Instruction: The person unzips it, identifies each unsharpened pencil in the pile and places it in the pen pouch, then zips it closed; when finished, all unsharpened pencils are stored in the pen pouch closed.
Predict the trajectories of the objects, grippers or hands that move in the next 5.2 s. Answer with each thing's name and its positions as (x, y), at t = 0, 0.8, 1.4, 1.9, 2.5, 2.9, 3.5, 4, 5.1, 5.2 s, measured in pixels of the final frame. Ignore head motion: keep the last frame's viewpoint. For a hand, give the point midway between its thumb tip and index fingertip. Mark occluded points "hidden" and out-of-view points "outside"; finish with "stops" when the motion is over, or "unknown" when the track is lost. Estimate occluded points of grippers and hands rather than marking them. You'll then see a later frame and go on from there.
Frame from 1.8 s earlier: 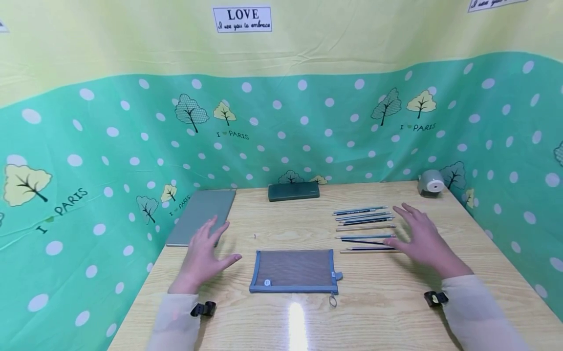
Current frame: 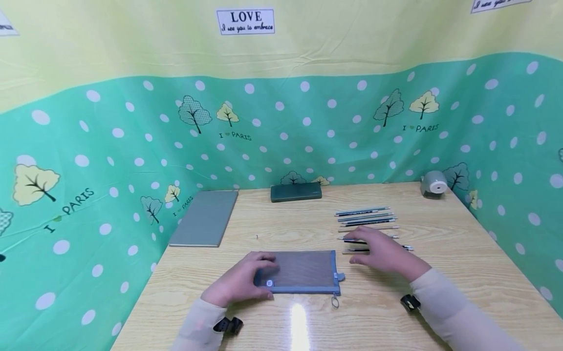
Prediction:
blue mesh pen pouch: (296, 272) (295, 265) (286, 255) (278, 248) (274, 240) (273, 240) (271, 239) (269, 238) (275, 243) (277, 243)
left hand: (273, 284) (267, 274) (256, 260) (248, 251) (244, 241) (259, 240) (281, 246) (292, 248) (281, 248) (278, 248)
right hand: (345, 250) (338, 254) (321, 257) (311, 251) (309, 245) (307, 242) (306, 242) (304, 244) (308, 245) (309, 244)

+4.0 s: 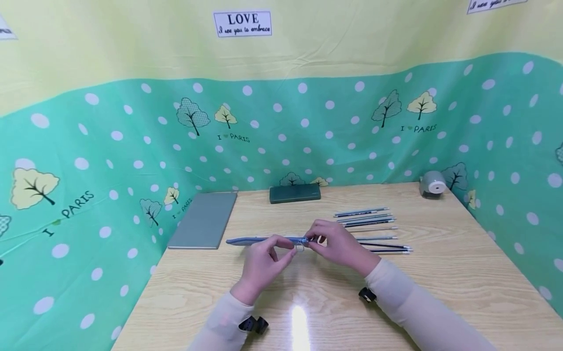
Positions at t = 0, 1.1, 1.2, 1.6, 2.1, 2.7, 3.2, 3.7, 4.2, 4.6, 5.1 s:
blue mesh pen pouch: (267, 240) (273, 244) (276, 244) (280, 242) (280, 241) (283, 242) (283, 243) (283, 248) (283, 253) stops
left hand: (290, 250) (279, 249) (276, 249) (263, 248) (246, 250) (229, 253) (227, 253) (226, 260) (228, 269) (229, 274) (231, 280)
right hand: (303, 246) (307, 246) (308, 245) (312, 240) (317, 240) (324, 240) (324, 241) (324, 248) (324, 255) (325, 259) (326, 263)

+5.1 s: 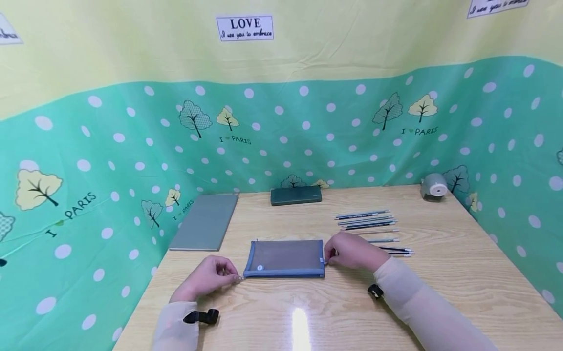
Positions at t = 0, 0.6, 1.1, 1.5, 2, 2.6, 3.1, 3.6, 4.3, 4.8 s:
left hand: (232, 281) (234, 281) (239, 274) (244, 272) (250, 274) (253, 278) (253, 275) (251, 269) (246, 262) (246, 262)
right hand: (327, 265) (327, 265) (328, 254) (335, 239) (354, 220) (374, 212) (381, 209) (378, 209) (371, 211) (368, 211)

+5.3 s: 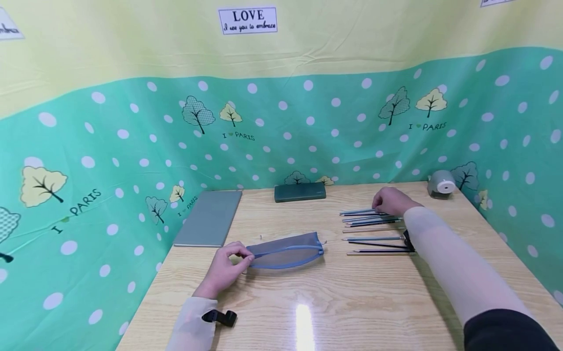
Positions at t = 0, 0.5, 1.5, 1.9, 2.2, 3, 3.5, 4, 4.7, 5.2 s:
teal unsharpened pencil: (366, 211) (365, 209) (352, 198) (343, 197) (339, 198) (323, 220) (304, 239) (293, 252) (290, 258) hidden
left hand: (249, 260) (248, 261) (248, 261) (250, 261) (250, 261) (253, 261) (256, 261) (259, 261) stops
right hand: (373, 210) (374, 209) (361, 200) (355, 201) (351, 202) (334, 219) (320, 234) (310, 246) (301, 254) (302, 251)

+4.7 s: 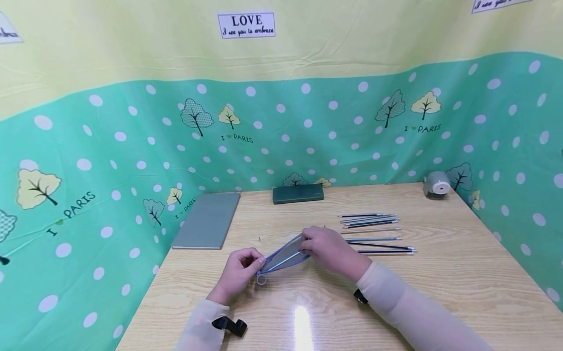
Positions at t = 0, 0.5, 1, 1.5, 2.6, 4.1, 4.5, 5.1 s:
right hand: (299, 254) (301, 251) (301, 250) (305, 246) (343, 215) (368, 218) stops

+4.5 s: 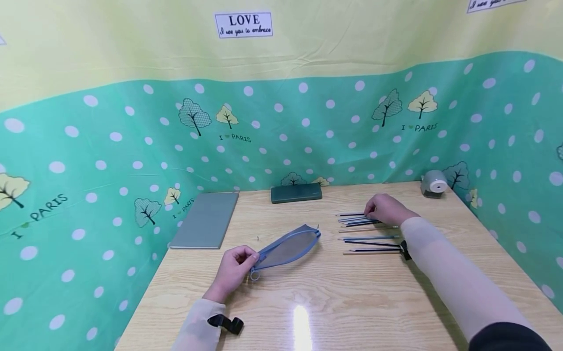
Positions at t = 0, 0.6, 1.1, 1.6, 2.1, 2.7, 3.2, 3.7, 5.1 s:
teal unsharpened pencil: (363, 217) (363, 217) (363, 216) (362, 210) (353, 205) (344, 204) (338, 209) (326, 218) (308, 243)
right hand: (365, 217) (365, 217) (365, 218) (365, 212) (357, 208) (349, 207) (342, 212) (334, 218) (311, 243)

